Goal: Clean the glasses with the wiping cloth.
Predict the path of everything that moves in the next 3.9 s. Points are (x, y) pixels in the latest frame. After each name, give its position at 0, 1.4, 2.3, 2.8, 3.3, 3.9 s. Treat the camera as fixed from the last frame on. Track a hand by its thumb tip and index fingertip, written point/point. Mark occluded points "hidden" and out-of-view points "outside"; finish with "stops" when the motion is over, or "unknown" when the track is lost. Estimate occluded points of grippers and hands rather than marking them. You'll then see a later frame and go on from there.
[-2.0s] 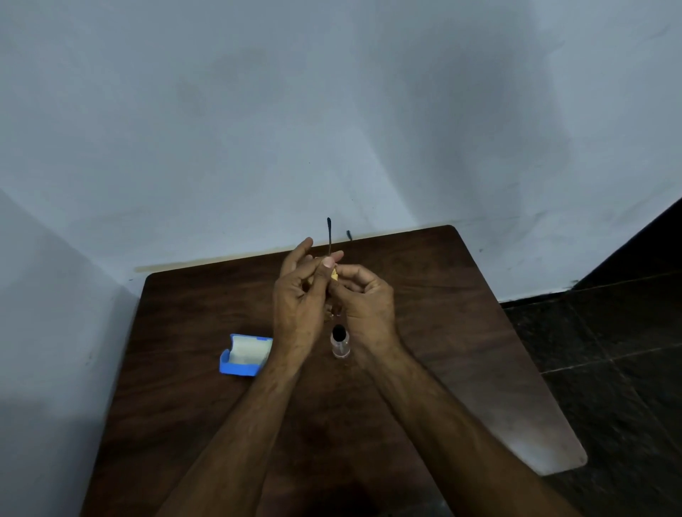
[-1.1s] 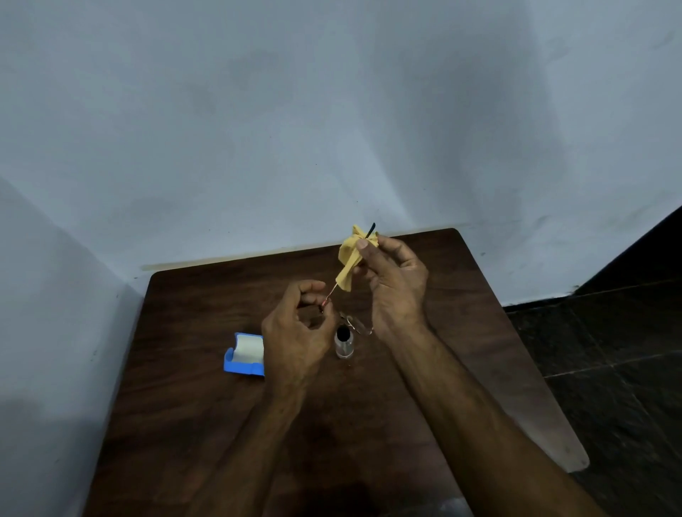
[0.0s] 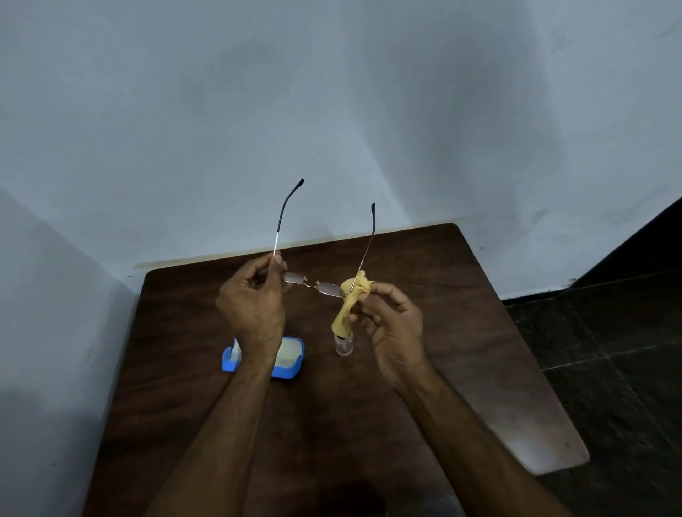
thin metal-framed glasses: (310, 284) (329, 283) (307, 283) (303, 292) (305, 299) (300, 294)
yellow wiping cloth: (353, 297) (366, 280) (353, 284) (355, 284) (365, 278) (342, 305)
left hand: (276, 255)/(275, 253) (328, 288)/(338, 287) (303, 286)/(308, 289) (299, 294)/(302, 296) (301, 304)/(304, 305) (297, 299)/(299, 302)
right hand: (362, 297)/(363, 288) (366, 280)/(371, 266) (351, 288)/(363, 276) (356, 285)/(366, 275) (367, 270)/(376, 265) (334, 307)/(341, 301)

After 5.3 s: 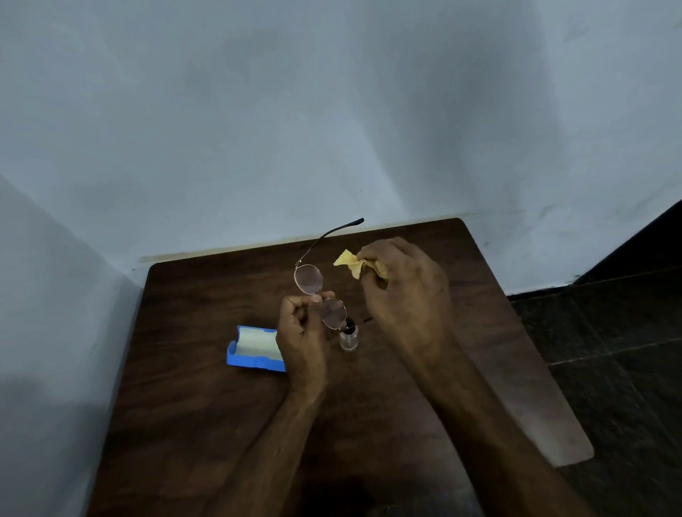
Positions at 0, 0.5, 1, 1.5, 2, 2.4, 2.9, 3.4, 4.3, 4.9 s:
thin metal-framed glasses: (321, 296) (326, 288) (325, 287) (336, 293) (343, 295) (346, 290) (344, 297) (343, 301) (348, 313) (317, 309)
yellow wiping cloth: (358, 264) (336, 288) (340, 298) (337, 270) (343, 277) (357, 271) (355, 274) (352, 273) (381, 280) (384, 312)
left hand: (314, 298)/(319, 301) (320, 294)/(327, 298) (322, 293)/(329, 296) (332, 300)/(339, 303) (340, 297)/(339, 308) (346, 296)/(346, 302) (346, 304)/(342, 307) (343, 308)/(342, 312) (346, 323)/(346, 326) (317, 312)/(319, 320)
right hand: (363, 270)/(361, 253) (341, 294)/(345, 293) (343, 298)/(335, 295) (342, 275)/(340, 266) (348, 274)/(345, 268) (356, 254)/(362, 250) (350, 254)/(365, 256) (350, 266)/(359, 262) (379, 265)/(378, 264) (383, 295)/(380, 293)

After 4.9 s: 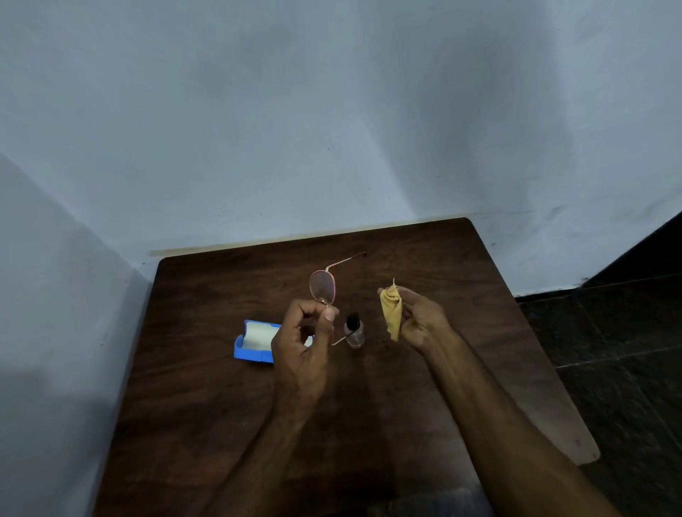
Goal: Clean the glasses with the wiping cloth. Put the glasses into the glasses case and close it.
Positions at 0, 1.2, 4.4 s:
thin metal-framed glasses: (325, 304) (311, 306) (302, 261)
yellow wiping cloth: (391, 309) (366, 378) (371, 379)
left hand: (326, 307)/(327, 314) (314, 312)/(314, 309) (262, 272)/(267, 253)
right hand: (390, 292)/(387, 291) (374, 369)/(372, 352) (353, 252)/(365, 220)

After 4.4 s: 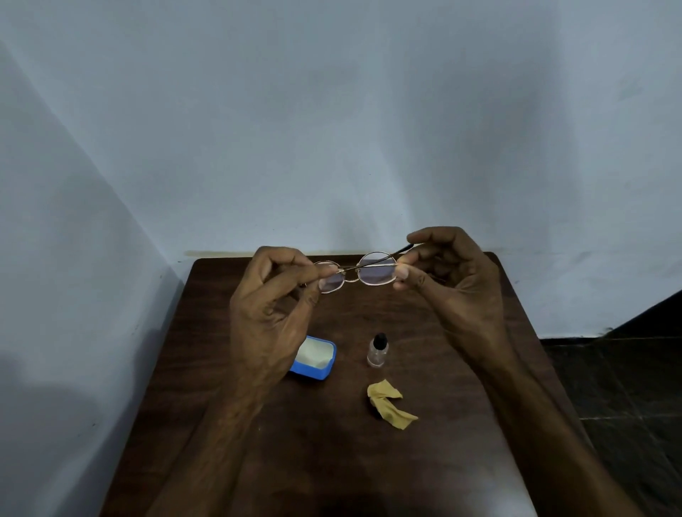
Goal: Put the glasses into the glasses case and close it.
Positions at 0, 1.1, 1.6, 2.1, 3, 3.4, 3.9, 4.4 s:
thin metal-framed glasses: (353, 273) (313, 322) (305, 341) (316, 352) (309, 374) (309, 363) stops
left hand: (315, 279)/(322, 262) (293, 319)/(299, 315) (293, 334)/(296, 328) (266, 346)/(267, 338) (271, 370)/(271, 354) (275, 377)/(276, 351) stops
right hand: (401, 270)/(415, 242) (323, 321)/(319, 309) (331, 361)/(320, 339) (322, 342)/(322, 344) (314, 368)/(314, 369) (320, 380)/(315, 365) (315, 382)/(314, 366) (311, 382)/(307, 359)

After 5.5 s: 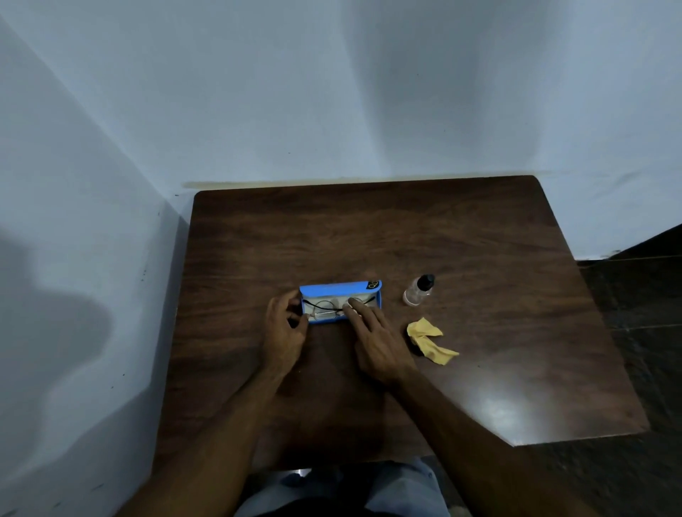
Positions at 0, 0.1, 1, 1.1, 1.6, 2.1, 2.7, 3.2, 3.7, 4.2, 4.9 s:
yellow wiping cloth: (428, 341) (428, 341) (420, 332) (417, 336) (430, 333) (445, 290) (449, 249) (426, 263) (424, 277) (427, 273) (424, 278)
left hand: (303, 320)/(297, 294) (303, 320)/(297, 294) (332, 338)/(333, 329) (348, 341)/(352, 336) (408, 301)/(422, 307) (436, 243)/(445, 242) (407, 198)/(419, 202) (366, 237)/(378, 237) (369, 264)/(359, 252) (386, 272)/(383, 252) (377, 273)/(383, 269)
right hand: (359, 339)/(347, 299) (366, 347)/(354, 307) (415, 346)/(421, 336) (418, 337)/(422, 335) (441, 315)/(431, 315) (464, 296)/(457, 288) (479, 264)/(465, 252) (463, 272)/(448, 255) (468, 268)/(474, 248) (465, 272)/(465, 252) (462, 272)/(463, 274)

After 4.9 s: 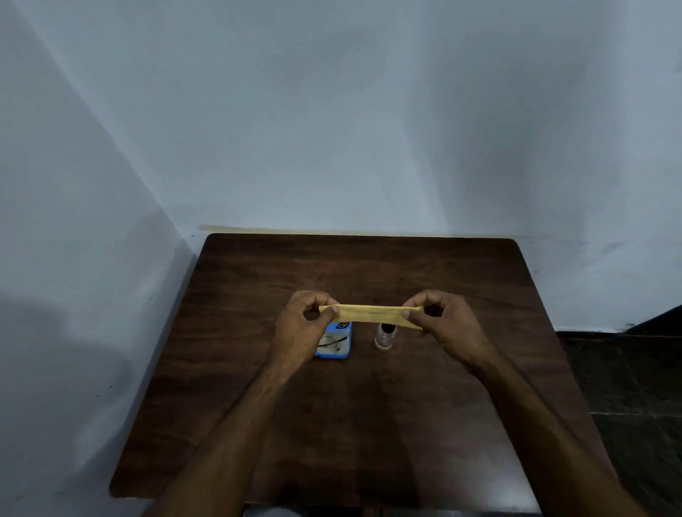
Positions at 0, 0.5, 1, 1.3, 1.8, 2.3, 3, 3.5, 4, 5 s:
yellow wiping cloth: (372, 314) (361, 323) (358, 333) (332, 354) (315, 344) (314, 339) (313, 341) (307, 341) stops
blue glasses case: (325, 341) (325, 341) (325, 341) (325, 341) (325, 341) (325, 341) (314, 337) (309, 336) stops
left hand: (334, 308)/(337, 304) (322, 315)/(326, 319) (320, 327)/(326, 329) (299, 346)/(301, 345) (280, 337)/(280, 340) (279, 331)/(281, 333) (283, 337)/(279, 339) (278, 337)/(270, 344) (280, 347)/(273, 338) (264, 314)/(269, 332)
right hand: (405, 312)/(404, 313) (400, 320)/(394, 319) (395, 325)/(392, 325) (368, 356)/(367, 352) (355, 345)/(350, 345) (352, 332)/(350, 331) (348, 332)/(348, 333) (342, 330)/(344, 331) (341, 330)/(347, 326) (343, 309)/(343, 330)

